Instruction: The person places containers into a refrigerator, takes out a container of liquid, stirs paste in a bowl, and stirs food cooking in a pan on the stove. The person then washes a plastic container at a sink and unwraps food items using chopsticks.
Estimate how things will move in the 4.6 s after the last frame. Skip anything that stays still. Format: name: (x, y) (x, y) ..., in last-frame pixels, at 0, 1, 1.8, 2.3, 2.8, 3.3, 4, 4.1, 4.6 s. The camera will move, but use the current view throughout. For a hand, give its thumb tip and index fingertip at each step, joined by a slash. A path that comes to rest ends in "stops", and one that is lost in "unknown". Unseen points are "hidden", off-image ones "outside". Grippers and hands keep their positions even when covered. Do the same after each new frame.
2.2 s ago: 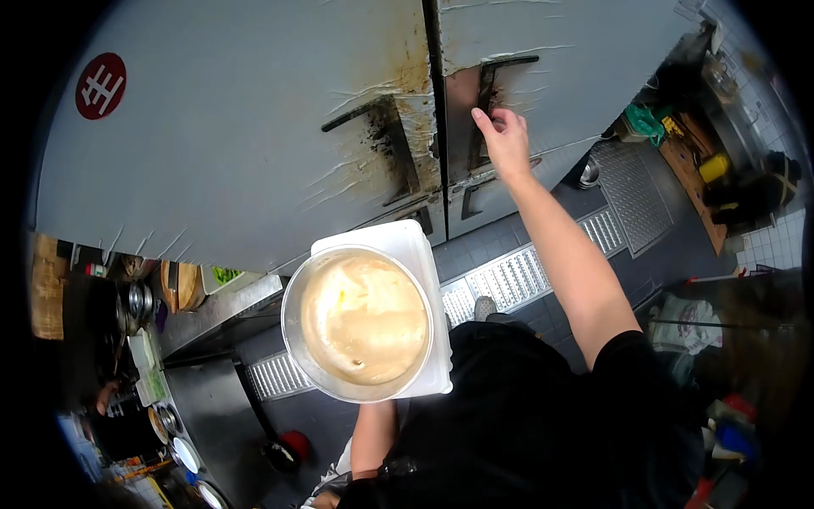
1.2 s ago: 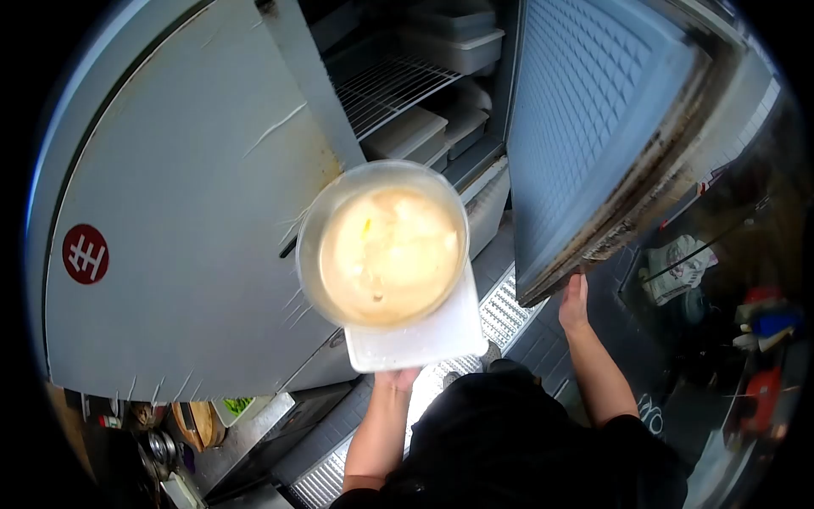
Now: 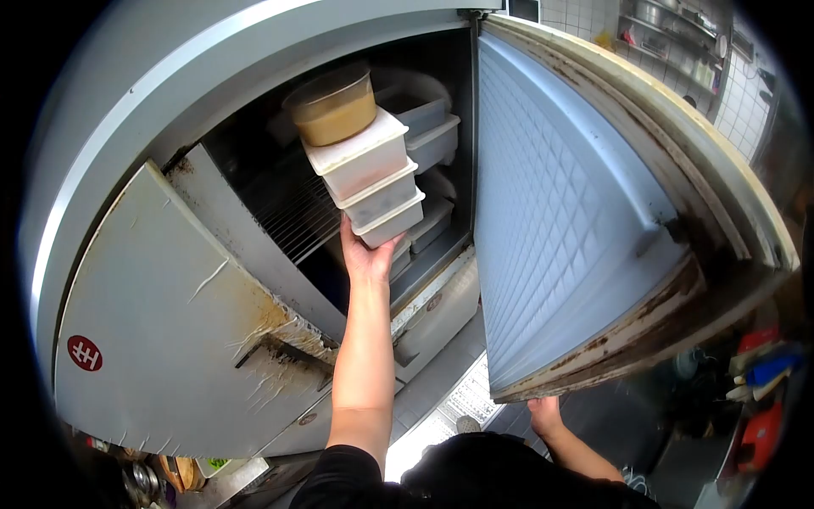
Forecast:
stack of plastic food containers: (360, 159) (352, 144) (327, 165) hidden hidden hidden hidden hidden hidden
large grey refrigerator door: (604, 216) (585, 203) (420, 179) (380, 175) (393, 225) stops
short grey refrigerator door: (299, 430) (299, 430) (299, 430) (299, 430) (299, 430) (326, 422) outside outside outside
left hand: (344, 212)/(363, 194) (342, 185)/(356, 177) (338, 396)/(346, 392) (341, 454)/(344, 451) (371, 391)/(356, 387) (388, 410)/(380, 407) outside outside outside
right hand: (522, 400)/(530, 375) (486, 403)/(489, 385) (396, 366)/(413, 336) (330, 333)/(363, 315) (584, 388)/(588, 386) (594, 320)/(604, 328) (432, 416)/(435, 406) (437, 432)/(438, 421) (449, 450)/(449, 444)

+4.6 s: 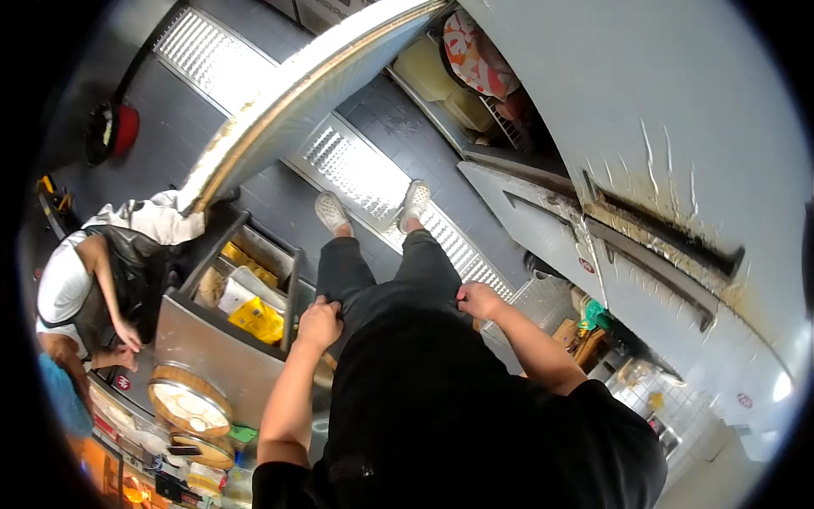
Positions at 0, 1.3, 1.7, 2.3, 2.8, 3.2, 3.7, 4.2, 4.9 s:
short grey refrigerator door: (305, 102) (305, 102) (305, 102) (348, 94) (440, 105) (449, 78) (449, 78) hidden hidden
clear round tub of orange liquid: hidden hidden (495, 91) (519, 250) (544, 244) (440, 180) (236, 36) hidden hidden
left hand: (340, 323)/(337, 312) (401, 286)/(401, 282) (345, 251)/(332, 221) (267, 209)/(244, 209) (356, 285)/(334, 272) (264, 303)/(247, 288) (182, 243)/(172, 237) (88, 172)/(89, 184) unknown
right hand: (461, 308)/(462, 300) (526, 63)/(519, 61) (511, 120)/(506, 119) (547, 276)/(545, 284) (573, 277)/(569, 285) (500, 214)/(494, 224) (295, 22)/(302, 34) unknown

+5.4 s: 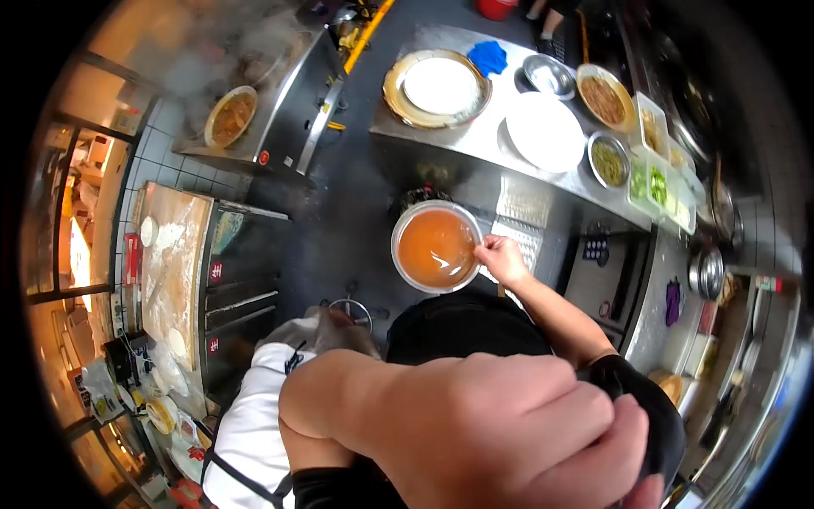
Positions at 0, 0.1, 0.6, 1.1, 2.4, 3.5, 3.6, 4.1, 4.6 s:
clear round tub of orange liquid: (436, 247) (424, 235) (357, 179) (312, 113) (351, 32) (378, 2) outside outside outside
left hand: (601, 439)/(653, 486) (594, 391)/(664, 427) (245, 169)/(240, 151) (227, 142)/(232, 143) (231, 141)/(241, 145) (302, 180)/(304, 181) (312, 170)/(313, 172) (313, 111)/(317, 120) (319, 72)/(321, 78)
right hand: (477, 251)/(480, 259) (462, 231)/(467, 240) (379, 160)/(384, 166) (317, 100)/(316, 107) (362, 23)/(363, 27) outside/(394, 2) outside outside outside

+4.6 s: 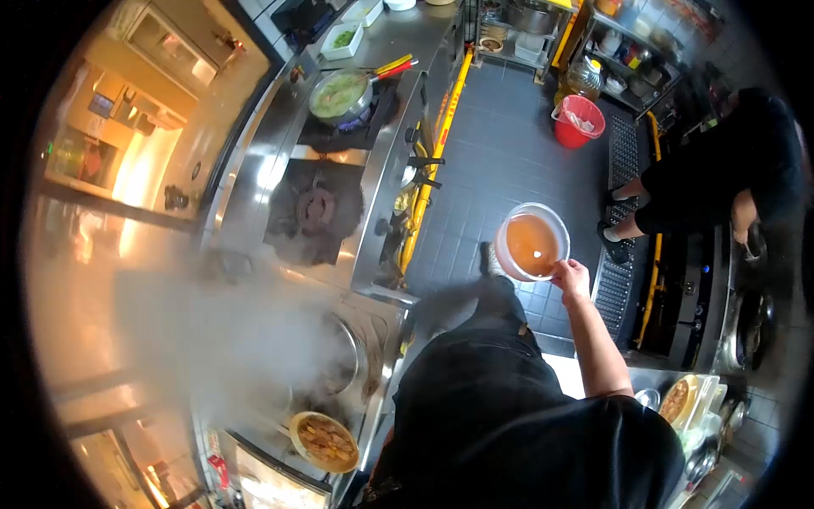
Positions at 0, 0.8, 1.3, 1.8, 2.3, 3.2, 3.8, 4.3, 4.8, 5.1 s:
clear round tub of orange liquid: (532, 242) (529, 84) (459, 35) (438, 10) (434, 1) (384, 25) (383, 18) stops
left hand: (417, 402)/(420, 403) (447, 156)/(445, 150) (427, 44)/(424, 37) (394, 26)/(393, 28) (390, 47)/(388, 49) (495, 105)/(497, 110) (458, 71)/(459, 76) (410, 0)/outside (401, 7)/(400, 8) (395, 7)/(392, 8)
right hand: (558, 260)/(554, 263) (555, 104)/(553, 108) (490, 45)/(489, 48) (462, 15)/(465, 19) (453, 2)/(459, 6) (399, 25)/(404, 29) (480, 12)/(471, 19) outside outside (452, 6)/(444, 5)

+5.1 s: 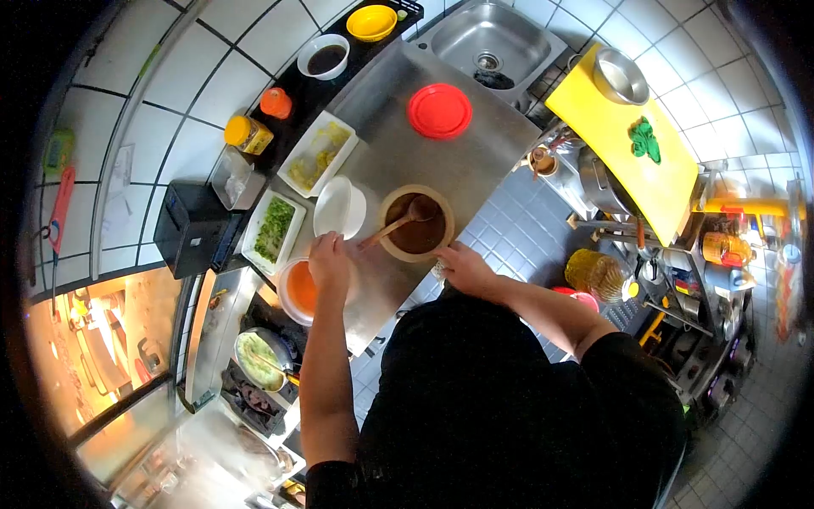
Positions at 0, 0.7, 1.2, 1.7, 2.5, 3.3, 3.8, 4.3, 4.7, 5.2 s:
beige clay pot of brown paste: (415, 223) (372, 236) (372, 236) (370, 238) (385, 233) (381, 234) (379, 224) stops
wooden spoon: (399, 221) (351, 248) (373, 223) (364, 223) stops
white plastic bowl: (340, 209) (423, 169) (425, 174) (452, 143) (451, 143) (447, 144) (429, 167) stops
metal ladle with yellow handle: (277, 368) (277, 368) (277, 368) (277, 368) (277, 368) (277, 368) (277, 368) (277, 368) (270, 383) (267, 418)
left hand: (341, 237)/(337, 233) (410, 206)/(407, 189) (360, 243)/(358, 235) (414, 266)/(402, 257) (397, 239)/(395, 229) (394, 271)/(384, 262) (408, 260)/(398, 261) (315, 367)/(292, 364) (296, 398)/(281, 393) (288, 454)/(277, 440)
right hand: (445, 269)/(435, 251) (457, 235)/(457, 216) (457, 218)/(456, 198) (445, 196)/(449, 178) (454, 193)/(453, 161) (426, 248)/(420, 222) (452, 200)/(448, 180) (470, 243)/(465, 217) (474, 265)/(465, 241) (493, 311)/(501, 285)

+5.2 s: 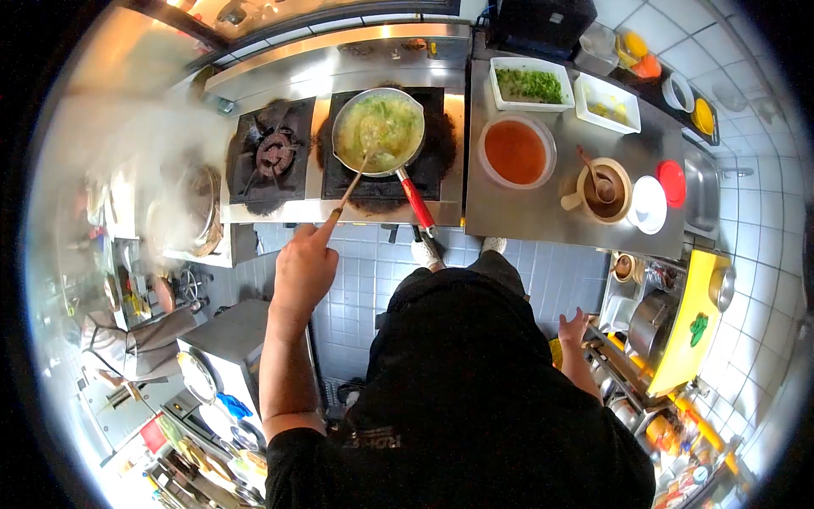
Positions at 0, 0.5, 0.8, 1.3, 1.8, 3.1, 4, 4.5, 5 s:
metal ladle with yellow handle: (354, 182) (349, 160) (373, 163) (372, 177) (361, 160) (368, 146) (369, 155) (351, 169) (402, 167)
left hand: (325, 247)/(333, 216) (343, 208)/(342, 187) (370, 192)/(371, 188) (364, 224)/(362, 213) (356, 180)/(350, 188) (356, 170)/(346, 175) (358, 173)/(346, 188) (339, 205)/(331, 210) (429, 232)/(425, 208)
right hand: (561, 316)/(580, 306) (558, 295)/(574, 284) (572, 276)/(585, 265) (577, 273)/(588, 265) (574, 273)/(585, 265) (574, 278)/(583, 271) (584, 281)/(593, 276) (580, 284)/(589, 278) (579, 279)/(586, 274)

